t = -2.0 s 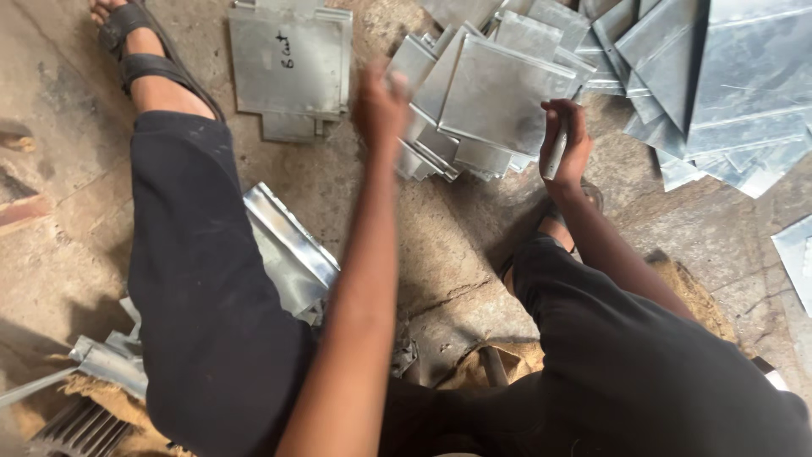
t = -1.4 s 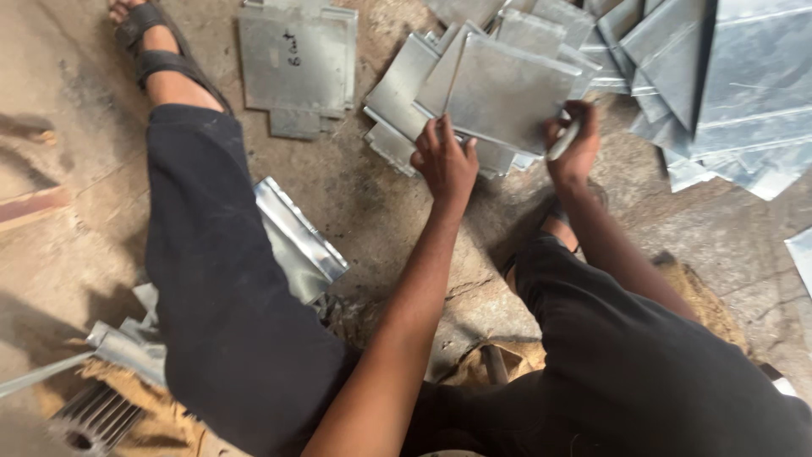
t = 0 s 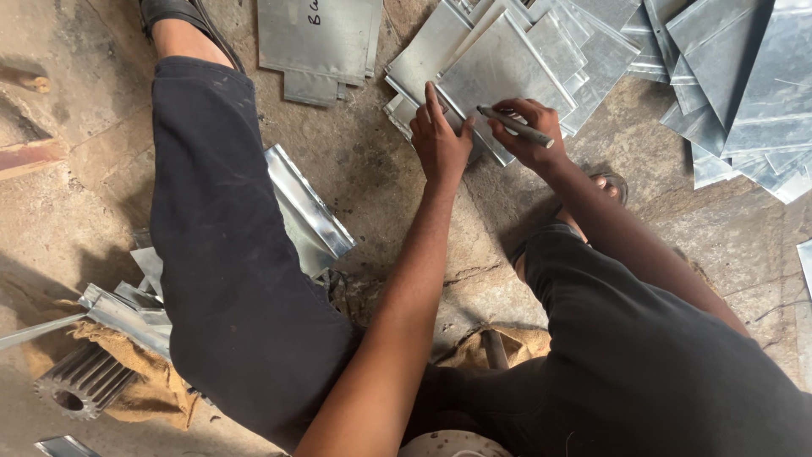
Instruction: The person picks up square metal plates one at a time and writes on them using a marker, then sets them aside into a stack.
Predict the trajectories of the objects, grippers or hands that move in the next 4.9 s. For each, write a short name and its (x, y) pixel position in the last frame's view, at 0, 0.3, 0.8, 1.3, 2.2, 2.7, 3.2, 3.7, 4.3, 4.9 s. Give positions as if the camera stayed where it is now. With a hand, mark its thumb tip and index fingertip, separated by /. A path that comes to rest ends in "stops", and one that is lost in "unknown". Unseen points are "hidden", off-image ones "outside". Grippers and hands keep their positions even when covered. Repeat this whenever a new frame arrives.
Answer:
marker pen: (515, 126) (524, 127) (534, 115) (537, 109) (607, 94) (605, 102) (575, 113) (533, 105) (555, 96) (569, 92)
square metal plate: (505, 83) (506, 82) (505, 84) (505, 75) (407, 43) outside stops
square metal plate: hidden hidden hidden hidden (515, 61) (515, 61) (524, 54) (528, 54) stops
left hand: (475, 116)/(425, 76) (477, 113)/(426, 73) (477, 110)/(427, 68) (480, 105)/(428, 62) (333, 52)/(331, 55) outside (487, 64)/(457, 9) (489, 72)/(473, 3) stops
right hand: (493, 123)/(498, 109) (500, 122)/(504, 112) (511, 108)/(517, 97) (511, 96)/(516, 82) (588, 67)/(593, 65) (594, 75)/(604, 57) (550, 89)/(540, 83) (514, 99)/(520, 87) (533, 88)/(540, 77) (550, 81)/(555, 73)

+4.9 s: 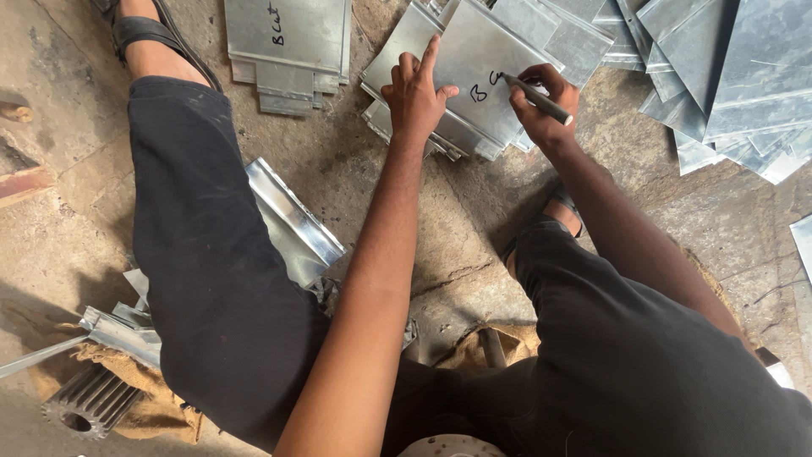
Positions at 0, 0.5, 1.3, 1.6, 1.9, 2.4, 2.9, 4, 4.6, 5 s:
marker pen: (537, 99) (557, 89) (560, 88) (526, 112) (519, 124) (491, 132) (495, 133) (524, 107) (556, 104) (545, 111)
square metal plate: (491, 71) (489, 76) (269, 11) (266, 26) (266, 26) (266, 26) (266, 26) (266, 26) hidden hidden
square metal plate: (395, 53) (395, 53) (395, 53) (417, 68) (448, 70) (458, 84) (456, 86) (459, 86) (339, 34) (246, 31)
left hand: (461, 84)/(439, 21) (458, 77)/(434, 26) (238, 3)/outside (417, 66)/(369, 19) (449, 58)/(430, 9) (453, 82)/(447, 21) (453, 77)/(447, 16) (450, 72)/(446, 12) (271, 12)/outside (426, 57)/(377, 5)
right hand: (518, 90)/(522, 82) (533, 72)/(536, 63) (540, 74)/(547, 67) (505, 102)/(505, 93) (496, 113)/(500, 101) (473, 131)/(475, 115) (474, 130)/(476, 115) (506, 95)/(505, 87) (534, 84)/(541, 79) (519, 97)/(523, 87)

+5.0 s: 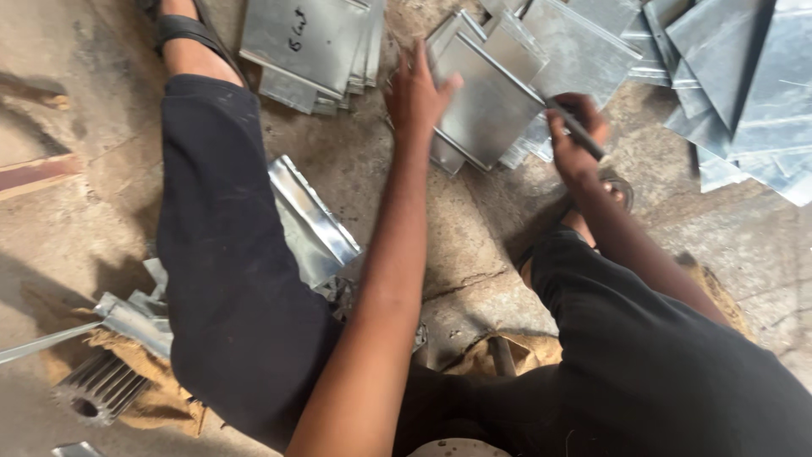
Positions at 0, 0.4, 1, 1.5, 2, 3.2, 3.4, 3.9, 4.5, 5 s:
marker pen: (575, 129) (503, 138) (509, 136) (517, 127) (520, 119) (524, 44) outside outside outside outside
square metal plate: (482, 99) (480, 99) (480, 100) (480, 100) (479, 101) outside outside outside outside (284, 27)
stack of metal plates: (311, 74) (311, 74) (311, 74) (311, 74) (311, 74) (311, 74) (311, 74) (311, 74) (301, 21) (312, 66)
left hand: (460, 73)/(417, 22) (458, 97)/(434, 52) (462, 95)/(434, 57) (462, 93)/(436, 51) (462, 94)/(436, 54) outside outside outside (299, 46)/(282, 90) (385, 61)/(351, 61)
right hand: (549, 115)/(554, 106) (483, 136)/(484, 123) (487, 134)/(490, 122) (496, 122)/(498, 114) (500, 111)/(501, 103) (493, 17)/outside outside outside outside outside

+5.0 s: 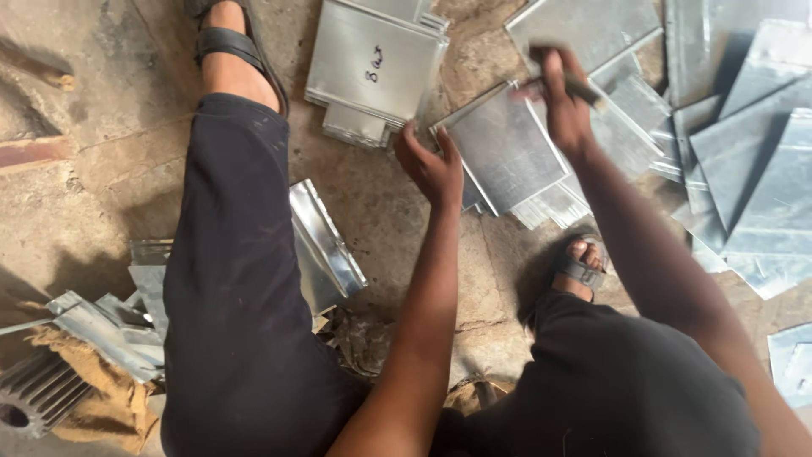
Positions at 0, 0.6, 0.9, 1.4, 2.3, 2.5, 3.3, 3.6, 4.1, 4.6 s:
marker pen: (568, 80) (548, 206) (526, 186) (523, 182) (546, 175) (547, 169) (615, 167) (609, 175) (571, 185) (513, 191)
square metal plate: (501, 149) (505, 154) (505, 154) (505, 158) (503, 170) (504, 169) (500, 172) (387, 123) (410, 169) (410, 169)
left hand: (440, 126)/(407, 119) (489, 193)/(443, 140) (484, 187)/(446, 118) (484, 185)/(446, 117) (480, 177)/(451, 114) (484, 178)/(452, 111) (439, 107)/(445, 104) (308, 60)/(312, 58) (401, 95)/(389, 75) (469, 147)/(459, 102)
right hand: (545, 43)/(523, 36) (521, 198)/(527, 187) (497, 178)/(504, 165) (494, 175)/(502, 163) (517, 159)/(526, 152) (520, 152)/(528, 144) (608, 128)/(619, 109) (602, 138)/(605, 116) (549, 144)/(542, 133) (488, 179)/(495, 170)

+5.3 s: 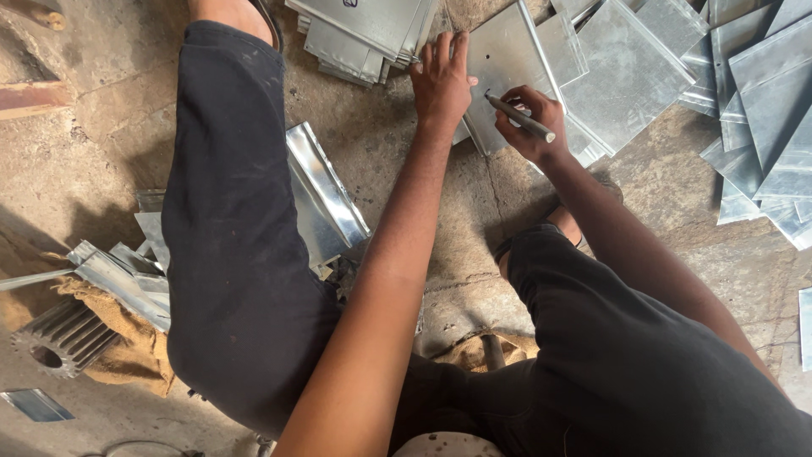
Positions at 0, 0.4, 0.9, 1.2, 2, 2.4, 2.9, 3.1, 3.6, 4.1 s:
marker pen: (520, 118) (520, 115) (528, 112) (538, 110) (537, 137) (542, 171) (568, 143) (585, 146) (634, 129) (625, 156)
square metal plate with small hole: (504, 76) (504, 77) (501, 78) (501, 80) (496, 77) (507, 111) outside outside outside outside
square metal plate: (624, 76) (624, 76) (624, 76) (624, 76) (624, 76) (624, 76) (624, 76) (624, 76) (624, 76) (600, 73)
left hand: (477, 73)/(466, 15) (479, 70)/(468, 11) (479, 70)/(467, 9) (480, 69)/(469, 7) (497, 53)/(467, 7) (488, 63)/(471, 62) outside unknown
right hand: (494, 103)/(498, 92) (495, 103)/(502, 93) (506, 97)/(510, 90) (513, 93)/(516, 87) (522, 131)/(522, 109) (536, 174)/(539, 149) (551, 129)/(559, 114) (568, 130)/(574, 113) (614, 121)/(634, 97) (608, 140)/(643, 119)

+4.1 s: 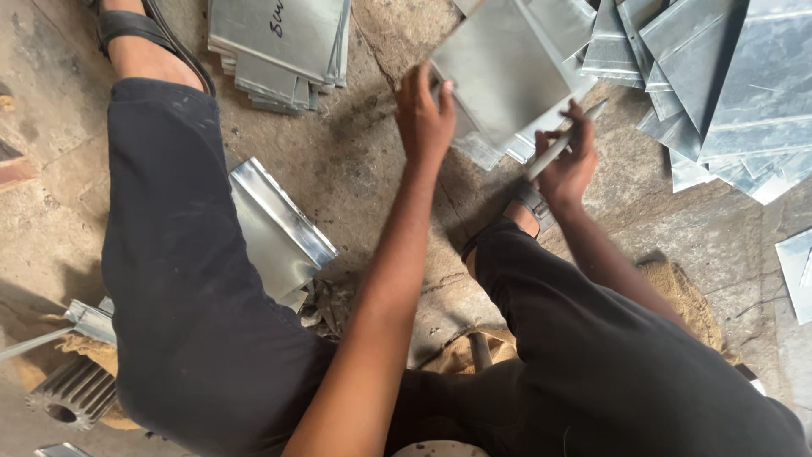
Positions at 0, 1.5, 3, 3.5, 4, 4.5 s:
marker pen: (563, 141) (532, 94) (593, 90) (574, 103) (553, 134) (518, 146)
square metal plate: (504, 70) (485, 76) hidden (282, 18) (290, 32) (290, 32)
square metal plate: hidden hidden (512, 77) (512, 77) (527, 70) (482, 85)
left hand: (454, 74)/(426, 45) (457, 59)/outside unknown
right hand: (545, 128)/(573, 102) (508, 82)/(512, 77) (572, 61)/(582, 62) (567, 67)/(578, 49) (535, 113)/(559, 89) (502, 135)/(514, 110)

